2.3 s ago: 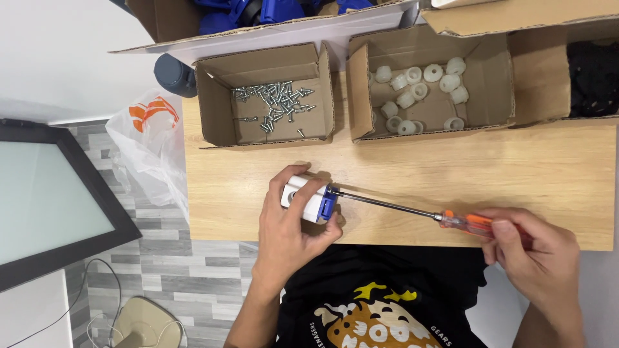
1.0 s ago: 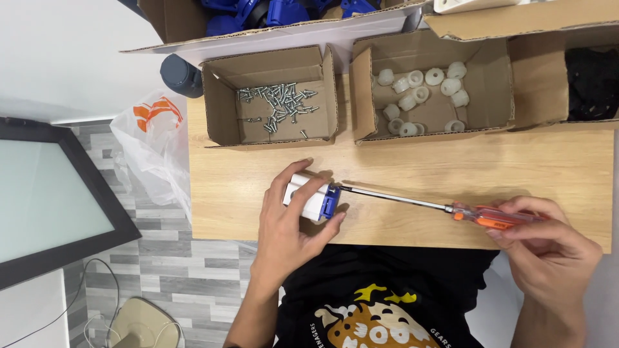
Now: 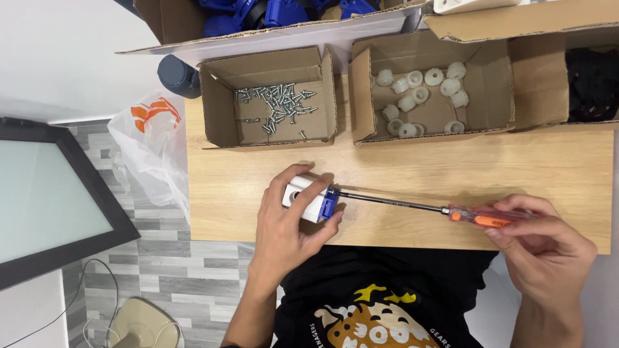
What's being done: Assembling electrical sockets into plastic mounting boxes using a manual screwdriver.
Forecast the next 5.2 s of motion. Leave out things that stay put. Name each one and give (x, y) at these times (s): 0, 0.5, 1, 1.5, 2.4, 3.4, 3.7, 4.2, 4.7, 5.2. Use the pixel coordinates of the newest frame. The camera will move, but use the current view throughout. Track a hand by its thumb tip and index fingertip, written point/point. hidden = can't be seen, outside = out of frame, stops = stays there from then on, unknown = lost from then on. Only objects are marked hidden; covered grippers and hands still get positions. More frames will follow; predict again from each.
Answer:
orange-handled screwdriver: (451, 212) (454, 213) (449, 216) (461, 223) (471, 211) (444, 208) (444, 208) (443, 213) stops
left hand: (340, 209)/(329, 178) (342, 213)/(330, 181) (340, 212)/(329, 181) (327, 226)/(303, 181) (317, 236)/(325, 192) (339, 213)/(308, 165) (335, 211)/(314, 170) (337, 217)/(316, 178) (332, 214)/(315, 178) (330, 213)/(313, 176)
right hand: (490, 233)/(503, 229) (511, 220)/(524, 208) (501, 251)/(495, 215) (509, 250)/(521, 235) (530, 234)/(531, 214) (501, 225)/(498, 212) (501, 223)/(498, 210) (508, 206)/(479, 222) (476, 236)/(480, 232) (473, 235)/(481, 220)

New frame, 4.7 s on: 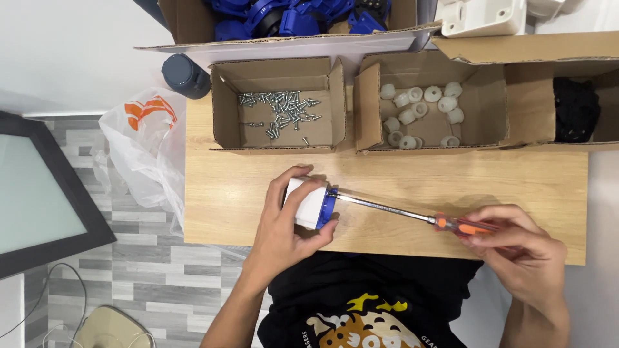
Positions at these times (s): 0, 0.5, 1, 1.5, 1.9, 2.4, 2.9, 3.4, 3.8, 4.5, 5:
right hand: (469, 244)/(473, 240) (466, 243)/(474, 229) (476, 226)/(467, 219) (465, 244)/(474, 212) (467, 242)/(477, 222) (473, 237)/(461, 231) (461, 249)/(476, 225) (466, 240)/(471, 231) (476, 227)/(464, 225) (482, 226)/(466, 225) (468, 245)/(472, 212)

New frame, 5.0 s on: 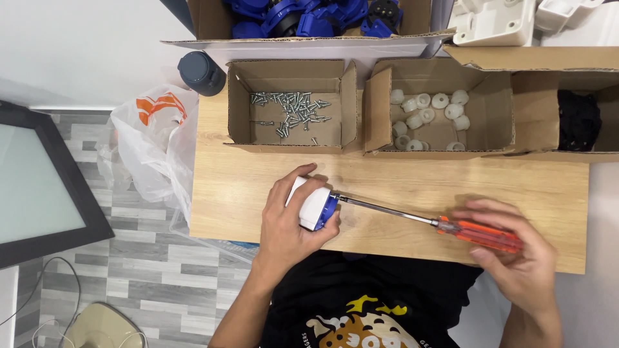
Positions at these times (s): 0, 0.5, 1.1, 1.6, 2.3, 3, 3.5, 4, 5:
orange-handled screwdriver: (436, 223) (440, 223) (461, 236) (471, 229) (449, 217) (441, 218) (440, 219) (438, 216) (434, 220)
left hand: (337, 210)/(325, 185) (338, 210)/(324, 185) (348, 222)/(352, 216) (303, 182)/(308, 157) (330, 221)/(307, 207) (322, 217)/(335, 177) stops
right hand: (470, 248)/(476, 215) (475, 246)/(483, 242) (501, 260)/(522, 255) (519, 255)/(533, 246) (502, 238)/(506, 226) (494, 238)/(496, 226) (498, 232)/(491, 218) (473, 239)/(480, 229) (468, 238)/(466, 211)

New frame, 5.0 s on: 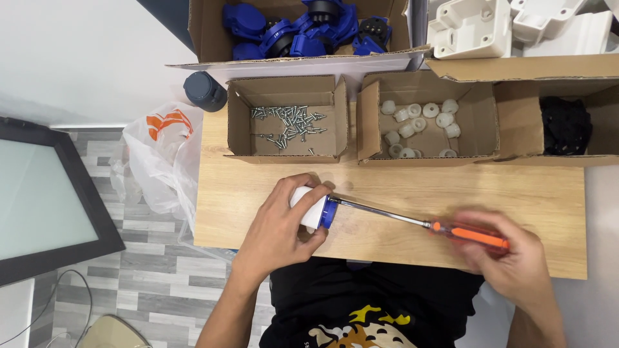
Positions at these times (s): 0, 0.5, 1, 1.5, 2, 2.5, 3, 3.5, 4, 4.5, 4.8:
left hand: (320, 225)/(329, 186) (317, 224)/(333, 189) (316, 227)/(333, 189) (315, 225)/(333, 189) (314, 224)/(332, 190) (316, 226)/(333, 190) (316, 227)/(333, 191) (318, 228)/(331, 191) (337, 217)/(334, 191) (332, 214)/(333, 191) (332, 212)/(333, 191)
right hand: (463, 242)/(460, 217) (466, 242)/(474, 240) (465, 241)/(474, 224) (476, 236)/(469, 225) (480, 236)/(464, 220) (475, 248)/(474, 210) (467, 250)/(476, 230) (472, 243)/(477, 223) (482, 230)/(470, 222) (470, 248)/(482, 205) (475, 246)/(482, 225)

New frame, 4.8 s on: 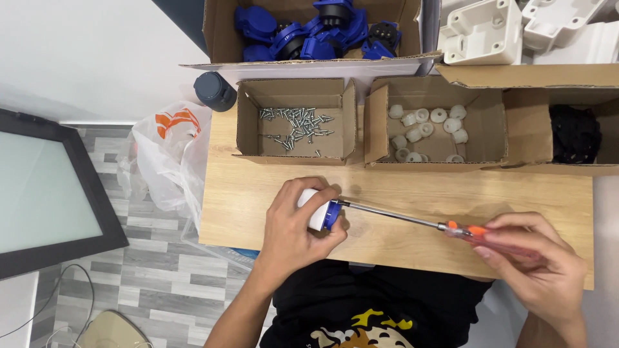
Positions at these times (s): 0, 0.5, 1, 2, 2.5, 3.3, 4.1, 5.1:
orange-handled screwdriver: (444, 227) (444, 227) (456, 237) (410, 212) (397, 204) stops
blue socket with hinged lid: (331, 215) (330, 214) (333, 207) (329, 214) (338, 221) (362, 228) (363, 237) (359, 250)
left hand: (337, 215)/(339, 193) (339, 215)/(338, 192) (340, 215)/(342, 212) (319, 207)/(327, 191) (322, 212)/(333, 197) (349, 265)/(339, 232) (337, 248)/(342, 245) (575, 207)/(602, 177)
right hand: (479, 252)/(488, 231) (479, 247)/(491, 230) (497, 259)/(513, 242) (432, 231)/(435, 219) (332, 256)/(349, 200) (367, 248)/(369, 206) (380, 246)/(367, 203) (374, 243)/(377, 252)

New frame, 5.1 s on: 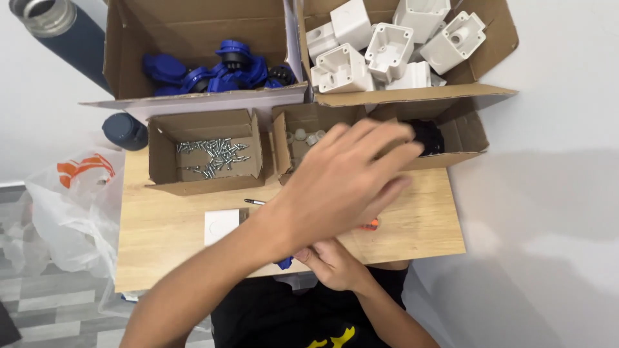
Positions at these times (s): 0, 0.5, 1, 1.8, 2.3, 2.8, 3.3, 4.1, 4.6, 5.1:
blue socket with hinged lid: (284, 259) (301, 228) (288, 236) (301, 246) (296, 241) (288, 236) (297, 238) (287, 234) (295, 230) (292, 224)
left hand: (406, 179)/(411, 154) (300, 267)/(274, 215) (294, 257)/(282, 207) (295, 265)/(296, 222) (295, 260)/(294, 220) (292, 253)/(281, 208) (296, 256)/(293, 221) (289, 250)/(283, 206) (283, 236)/(290, 205) (293, 238)/(286, 198)
right hand: (296, 248)/(302, 258) (313, 243)/(307, 208) (301, 259)/(301, 227) (324, 235)/(321, 213) (321, 229)/(316, 212) (290, 258)/(289, 229) (326, 223)/(317, 209) (290, 252)/(293, 221) (298, 247)/(296, 223) (298, 240)/(301, 215)

